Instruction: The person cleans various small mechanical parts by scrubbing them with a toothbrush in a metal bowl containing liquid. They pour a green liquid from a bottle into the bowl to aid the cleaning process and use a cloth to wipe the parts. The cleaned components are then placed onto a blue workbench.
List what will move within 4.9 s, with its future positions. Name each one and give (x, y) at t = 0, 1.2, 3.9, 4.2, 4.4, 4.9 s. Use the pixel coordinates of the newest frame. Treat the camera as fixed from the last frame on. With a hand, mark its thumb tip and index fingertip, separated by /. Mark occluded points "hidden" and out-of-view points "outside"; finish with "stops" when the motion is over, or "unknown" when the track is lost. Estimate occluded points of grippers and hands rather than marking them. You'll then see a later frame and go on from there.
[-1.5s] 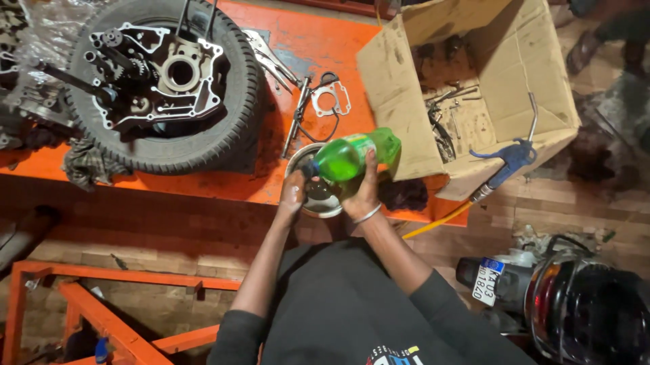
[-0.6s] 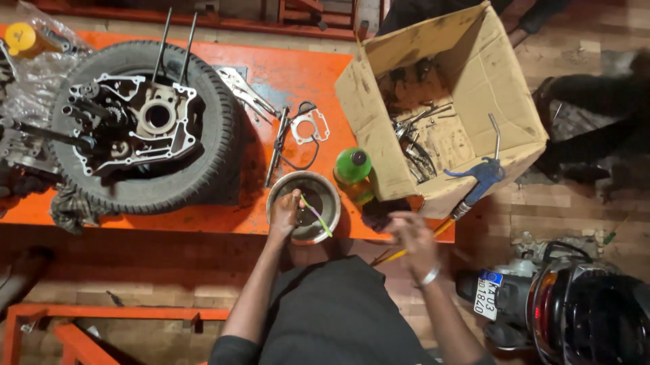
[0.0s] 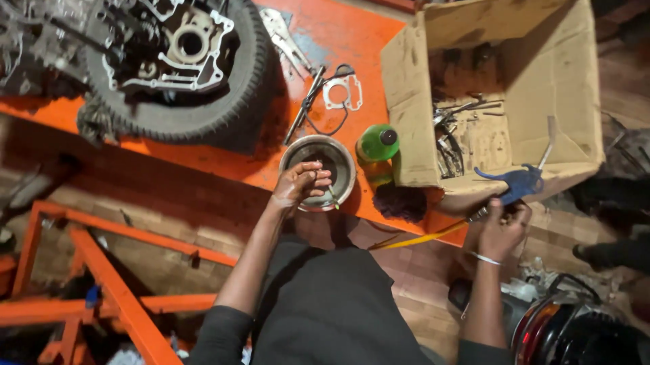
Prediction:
blue air blow gun: (520, 185) (242, 261) (522, 188) (471, 175) (438, 166) (438, 166)
left hand: (313, 172)/(320, 167) (219, 233)/(223, 225) unknown
right hand: (497, 200)/(513, 198) (259, 267)/(261, 248) (528, 184)/(526, 183) (473, 177)/(480, 171) (486, 181)/(485, 178) (403, 130)/(394, 121)

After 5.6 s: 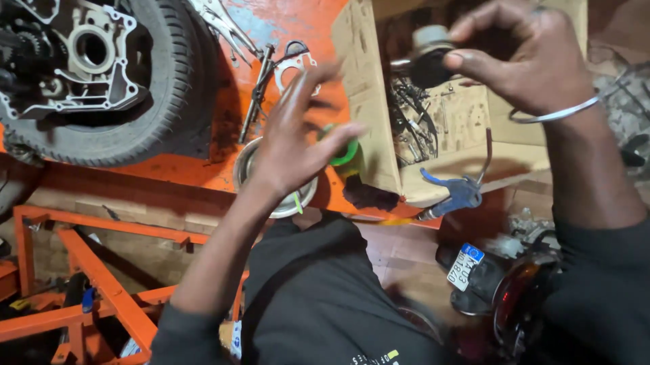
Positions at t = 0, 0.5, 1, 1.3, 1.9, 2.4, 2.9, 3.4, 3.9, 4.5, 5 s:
round metal engine part: (432, 58) (266, 114) hidden hidden hidden hidden hidden hidden hidden hidden hidden
long black chain guide: hidden hidden hidden hidden hidden (438, 80) (460, 73) (478, 126) (382, 195) (256, 236) (224, 247)
curved black chain tensioner blade with eyelet: hidden hidden hidden hidden hidden hidden (487, 77) (511, 127) (504, 200) (341, 252) (287, 263)
left hand: (356, 129)/(335, 72) (276, 112)/(265, 95) (222, 149)/(218, 143) (210, 182)/(210, 177) (224, 178)/(224, 173) (229, 181)/(230, 176) (283, 167)/(281, 155) (471, 152)/(469, 121) (350, 172)/(363, 167) (218, 214)/(234, 210) (228, 241)/(242, 230)
right hand: (447, 60)/(455, 41) (456, 51)/(451, 49) (393, 131)/(406, 112) (401, 116)/(409, 110) (407, 122)/(413, 118) (444, 90)/(442, 80) (472, 88)/(469, 73) (503, 149)/(505, 124) (505, 195)/(479, 170) (356, 249)/(345, 225) (308, 255)/(297, 236)

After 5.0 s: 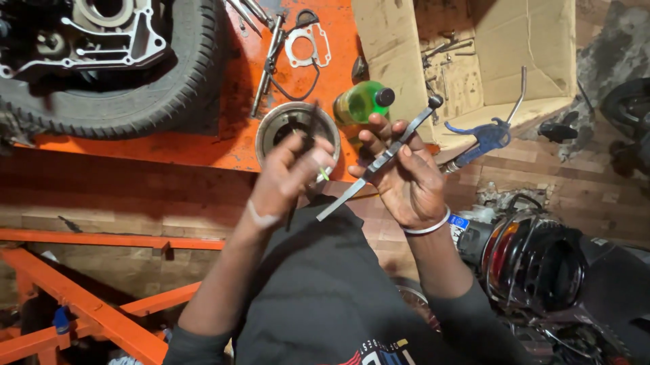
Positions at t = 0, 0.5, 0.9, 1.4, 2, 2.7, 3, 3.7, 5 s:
green toothbrush: (322, 171) (322, 171) (322, 171) (322, 171) (319, 155) (316, 135) (298, 146) (308, 136) (294, 151)
long black chain guide: (303, 162) (283, 141) (276, 145) (276, 145) (280, 127) (287, 143) (284, 165) (283, 155) (279, 152)
curved black chain tensioner blade with eyelet: (382, 159) (328, 125) (260, 138) (251, 142) (74, 172) (246, 149) (288, 162) stops
left hand: (312, 151)/(318, 146) (307, 158)/(308, 161) (269, 134)/(290, 111) (271, 133)/(289, 113) (270, 105)/(278, 94) (287, 126)/(292, 133) (292, 147)/(302, 137) (285, 152)/(289, 138) (277, 133)/(294, 124)
right hand: (404, 147)/(395, 127) (369, 123)/(361, 98) (331, 125)/(320, 103) (322, 132)/(320, 100) (292, 118)/(292, 92) (326, 149)/(324, 134) (315, 172)/(310, 142) (316, 153)/(311, 136) (312, 180)/(301, 152)

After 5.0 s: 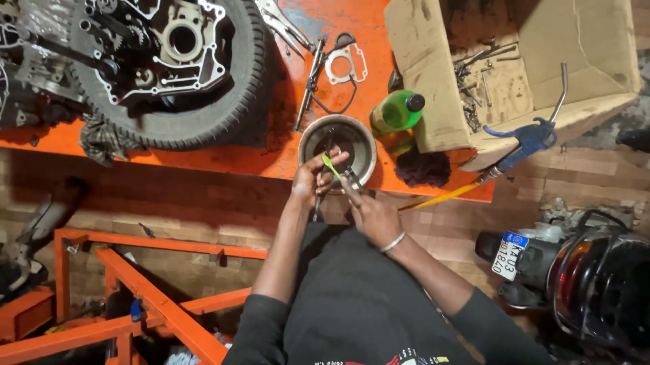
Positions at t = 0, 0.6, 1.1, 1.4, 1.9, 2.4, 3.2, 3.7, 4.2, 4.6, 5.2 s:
green toothbrush: (337, 173) (339, 190) (343, 184) (344, 181) (337, 168) (342, 169) (343, 174) (340, 171) (339, 131) (333, 180) (327, 157)
long black chain guide: (324, 174) (326, 162) (332, 161) (329, 154) (305, 130) (289, 139) (281, 133) (310, 136) (328, 131) (306, 140) (283, 118)
left hand: (322, 158)/(337, 150) (322, 139)/(336, 138) (327, 135)/(338, 133) (324, 132)/(335, 129) (301, 124)/(312, 114) (276, 131)/(287, 137) (259, 136)/(278, 137) (299, 125)/(314, 126) (324, 136)/(338, 141) (298, 124)/(310, 130) (264, 110)/(278, 111)
right hand: (354, 200)/(344, 174) (357, 216)/(346, 187) (360, 214)/(349, 188) (363, 215)/(355, 190) (349, 183)/(341, 169) (351, 201)/(350, 171) (356, 192)/(349, 171) (357, 201)/(347, 170) (351, 170)/(346, 142) (351, 215)/(338, 184) (345, 200)/(338, 169)

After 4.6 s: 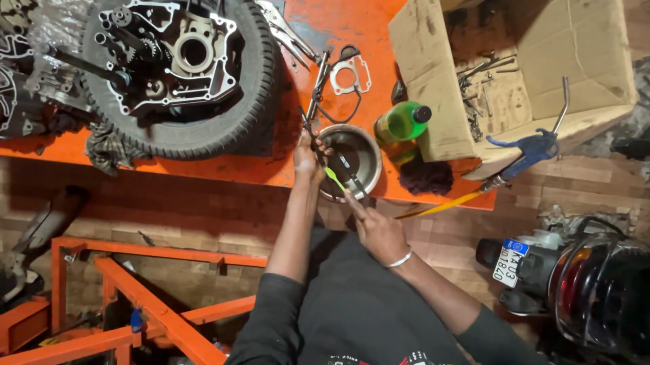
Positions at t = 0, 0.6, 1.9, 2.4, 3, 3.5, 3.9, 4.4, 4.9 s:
green toothbrush: (340, 186) (335, 164) (376, 171) (361, 165) (354, 171) (359, 164) (353, 180) (363, 163) (358, 157)
long black chain guide: (315, 147) (295, 127) hidden (359, 197) stops
curved black chain tensioner blade with eyelet: (351, 174) (351, 174) hidden (346, 161) (337, 174) (335, 168) (342, 165) stops
left hand: (303, 131)/(315, 136) (271, 118)/(285, 118) (359, 170)/(342, 164) (346, 174)/(336, 163) (343, 180)/(342, 170) (326, 168)/(339, 168) (331, 167)/(343, 169) (325, 166)/(337, 166) (330, 166)/(338, 164)
right hand: (359, 220)/(347, 190) (354, 205)/(346, 175) (386, 188)/(380, 175) (371, 177)/(366, 169) (371, 196)/(361, 172) (373, 197)/(363, 174) (369, 203)/(362, 178) (374, 180)/(370, 170) (367, 195)/(360, 169)

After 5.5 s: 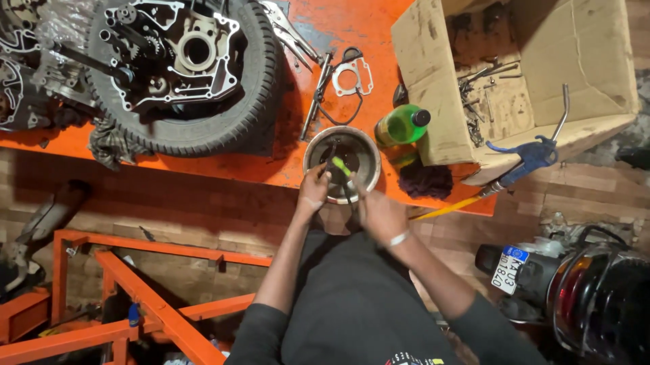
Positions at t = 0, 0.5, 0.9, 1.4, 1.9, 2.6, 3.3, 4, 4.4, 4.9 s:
green toothbrush: (346, 171) (354, 156) (355, 172) (352, 187) (369, 173) (351, 200) (354, 167) (349, 173) (359, 155) (342, 199)
curved black chain tensioner blade with eyelet: (327, 162) (333, 172) (335, 175) (340, 174) (342, 176) (338, 172) (342, 177) (332, 179) (340, 168) (335, 175)
left hand: (329, 174)/(327, 165) (330, 180)/(332, 172) (333, 164)/(345, 162) (338, 161)/(350, 155) (340, 162)/(352, 155) (334, 161)/(343, 157) (337, 165)/(348, 158) (320, 157)/(343, 165) (337, 169)/(339, 165) (331, 164)/(343, 164)
right hand: (362, 200)/(353, 180) (363, 187)/(356, 164) (370, 201)/(363, 174) (368, 221)/(360, 198) (381, 210)/(373, 185) (368, 227)/(359, 202) (364, 203)/(358, 180) (365, 200)/(357, 178) (369, 179)/(364, 157) (366, 225)/(354, 198)

